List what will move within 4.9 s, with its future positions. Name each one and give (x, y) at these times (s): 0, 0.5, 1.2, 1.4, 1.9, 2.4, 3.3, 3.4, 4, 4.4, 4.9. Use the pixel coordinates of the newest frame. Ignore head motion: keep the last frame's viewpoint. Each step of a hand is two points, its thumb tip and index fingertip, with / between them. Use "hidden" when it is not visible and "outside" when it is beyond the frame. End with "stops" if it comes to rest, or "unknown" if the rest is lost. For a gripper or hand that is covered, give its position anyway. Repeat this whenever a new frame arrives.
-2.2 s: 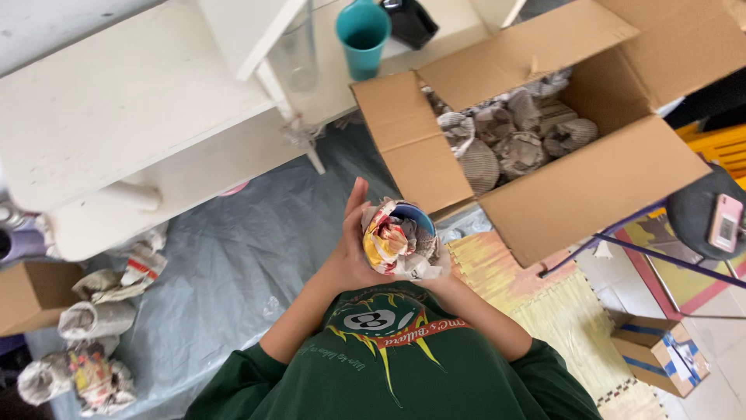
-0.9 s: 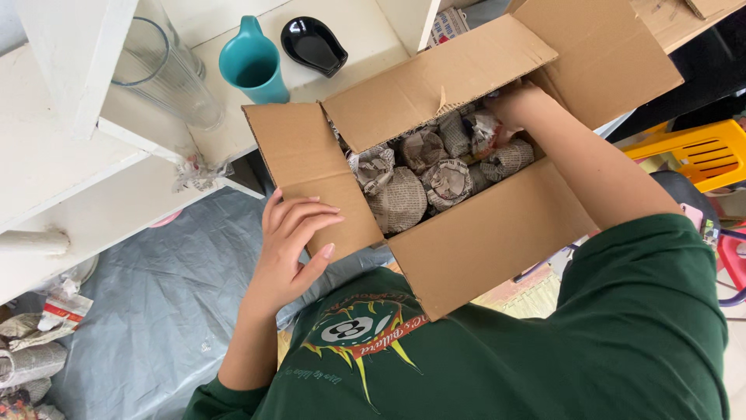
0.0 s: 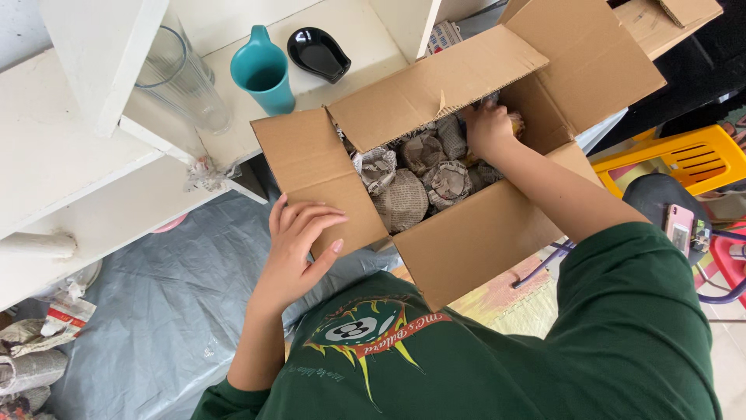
cup wrapped in yellow and red newspaper: (501, 128) (479, 135) hidden hidden hidden hidden (490, 129) stops
newspaper bundle with red stripe: (44, 327) (44, 327) (44, 327) (33, 317) (28, 313) (116, 321) (347, 309) (399, 269) (401, 161) (404, 156) (412, 156)
left hand: (340, 243)/(344, 220) (305, 245)/(301, 220) (79, 321)/(41, 332) (27, 321)/outside (31, 303)/outside (158, 322)/(123, 319) (339, 346)/(356, 297) (376, 297)/(391, 254) (373, 216)/(379, 183) (346, 232)/(350, 197) (290, 261)/(292, 224)
right hand: (473, 133)/(471, 109) (473, 131)/(479, 103) (328, 216)/(311, 179) (240, 290)/(215, 255) (195, 362)/(193, 336) (113, 360)/(79, 328) (324, 308)/(336, 261) (381, 275)/(390, 232) (415, 173)/(386, 133) (426, 170)/(407, 126) (400, 148)/(394, 137)

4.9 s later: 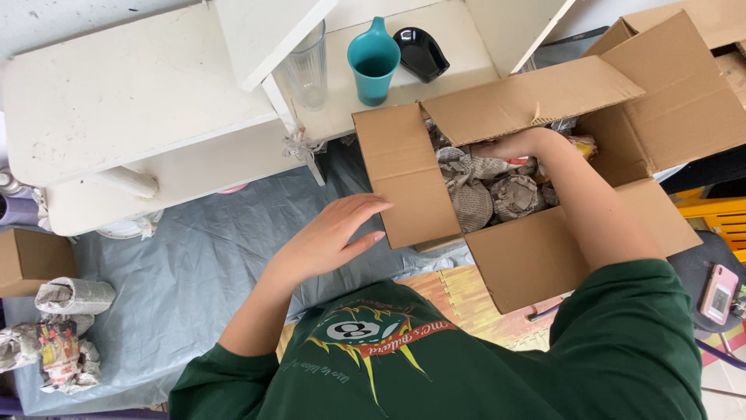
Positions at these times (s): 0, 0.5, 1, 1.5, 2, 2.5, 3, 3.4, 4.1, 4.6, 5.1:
newspaper bundle with red stripe: (484, 166) (478, 165) (486, 158) (486, 158) (486, 158) (486, 158) (486, 158) (486, 158) (486, 158) (505, 163) hidden
cylindrical newspaper-wrapped glass: (75, 296) (75, 296) (75, 296) (63, 284) (106, 270) (307, 268) (583, 231) (554, 140) (529, 135) (536, 159) (547, 155)
left hand: (382, 238)/(391, 204) (357, 250)/(366, 218) (240, 258)/(239, 242) (85, 287)/(3, 302) (117, 273)/(70, 259) (300, 312)/(300, 235) (469, 199)/(461, 160) (481, 150)/(472, 101) (474, 166)/(472, 119) (502, 180)/(511, 134) (532, 172)/(555, 132)
right hand: (475, 156)/(468, 145) (474, 148)/(473, 126) (424, 177)/(411, 159) (173, 281)/(139, 266) (218, 303)/(202, 266) (299, 314)/(311, 245) (561, 265)/(594, 193) (539, 145)/(563, 120) (505, 134)/(521, 113) (504, 127)/(516, 111) (536, 171)/(550, 160)

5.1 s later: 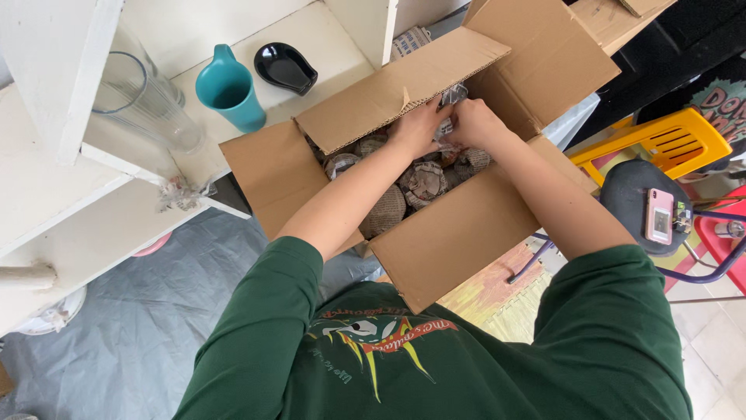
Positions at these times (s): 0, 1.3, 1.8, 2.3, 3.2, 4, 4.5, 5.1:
cylindrical newspaper-wrapped glass: (445, 126) hidden (413, 118) stops
colourful newspaper-wrapped bundle: outside outside outside outside (129, 353) (380, 315) (426, 181) (423, 190)
crumpled newspaper-wrapped cup: hidden hidden hidden hidden (68, 404) (245, 259) (255, 249) (164, 244)
left hand: (441, 145)/(449, 101) (456, 133)/(457, 94) (253, 231)/(272, 211) outside (118, 379)/(62, 396) (265, 265)/(227, 245) (273, 252)/(232, 239) (206, 256)/(126, 237)
right hand: (445, 143)/(456, 129) (451, 134)/(448, 114) (388, 201)/(370, 159) (146, 320)/(111, 310) (103, 389)/(109, 362) (355, 335)/(367, 307) (442, 185)/(431, 171) (434, 199)/(429, 189)

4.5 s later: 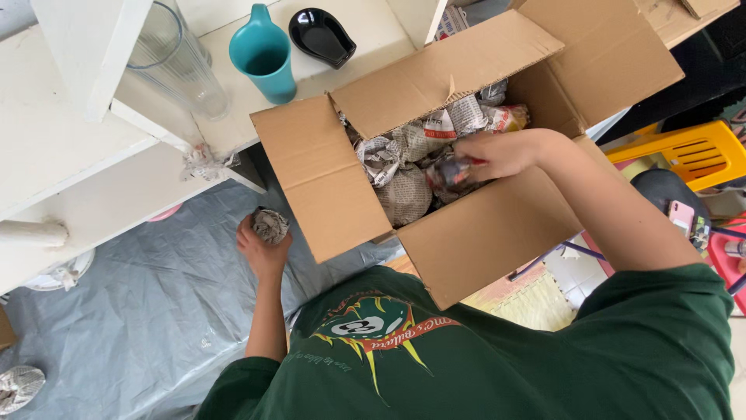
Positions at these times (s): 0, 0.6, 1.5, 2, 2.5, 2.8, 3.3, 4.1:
crumpled newspaper-wrapped cup: (269, 225) (185, 212) (521, 118) (528, 100) (391, 101) (393, 104) (411, 123) (411, 123)
round newspaper-wrapped cup: (19, 387) (19, 387) (19, 387) (19, 387) (19, 387) (19, 387) (19, 387) outside
left hand: (287, 230)/(247, 213) (225, 230)/(146, 202) (398, 165)/(396, 127) (347, 85)/(364, 54) (349, 80)/(365, 50) (354, 97)/(374, 61) (352, 177)/(356, 151) outside
right hand: (473, 178)/(462, 163) (461, 193)/(456, 181) (536, 128)/(517, 85) (517, 134)/(509, 80) (382, 132)/(388, 67) (394, 124)/(400, 80) (423, 170)/(417, 126) (178, 311)/(136, 286)

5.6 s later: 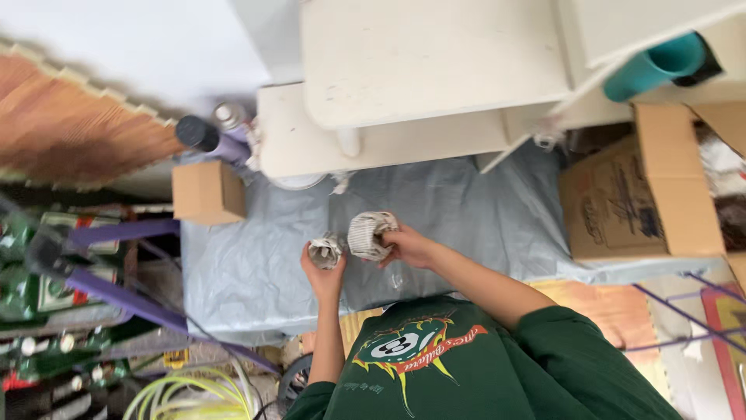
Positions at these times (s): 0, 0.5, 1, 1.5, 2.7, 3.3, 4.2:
round newspaper-wrapped cup: (373, 234) (673, 314) outside outside hidden (677, 236) (697, 239)
white newspaper-wrapped cup: (325, 251) (459, 229) (475, 223) (543, 191) outside outside outside
left hand: (344, 252)/(308, 242) (480, 243)/(459, 210) (507, 229)/(470, 206) (588, 219)/(564, 175) outside (708, 242)/(701, 227) (729, 248)/(730, 228)
right hand: (382, 241)/(368, 214) (726, 314)/(649, 265) outside outside outside outside outside

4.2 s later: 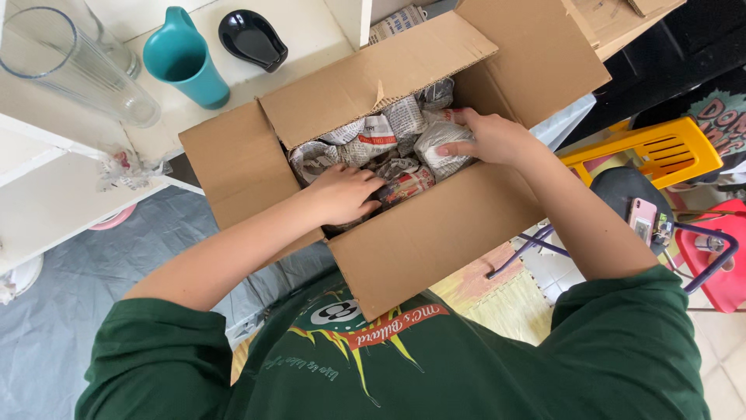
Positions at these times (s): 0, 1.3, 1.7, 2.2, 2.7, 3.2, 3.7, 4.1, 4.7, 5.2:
large cardboard box: (390, 152) (390, 152) (384, 145) (377, 139) (385, 142) (397, 134) (390, 130) (396, 116) (402, 122) (409, 155)
left hand: (376, 208)/(381, 186) (301, 100)/(283, 39) (239, 142)/(218, 96) (237, 206)/(226, 173) (338, 177)/(291, 128) (370, 231)/(358, 179) (345, 258)/(327, 167) (337, 150)/(263, 80) (308, 145)/(285, 109) (280, 162)/(282, 139)
right hand: (441, 152)/(462, 121) (516, 134)/(510, 112) (492, 147)/(473, 100) (400, 10)/outside (405, 7)/outside (558, 117)/(532, 80) (512, 146)/(528, 94) (439, 94)/outside (483, 55)/(467, 64) (493, 92)/(473, 94)

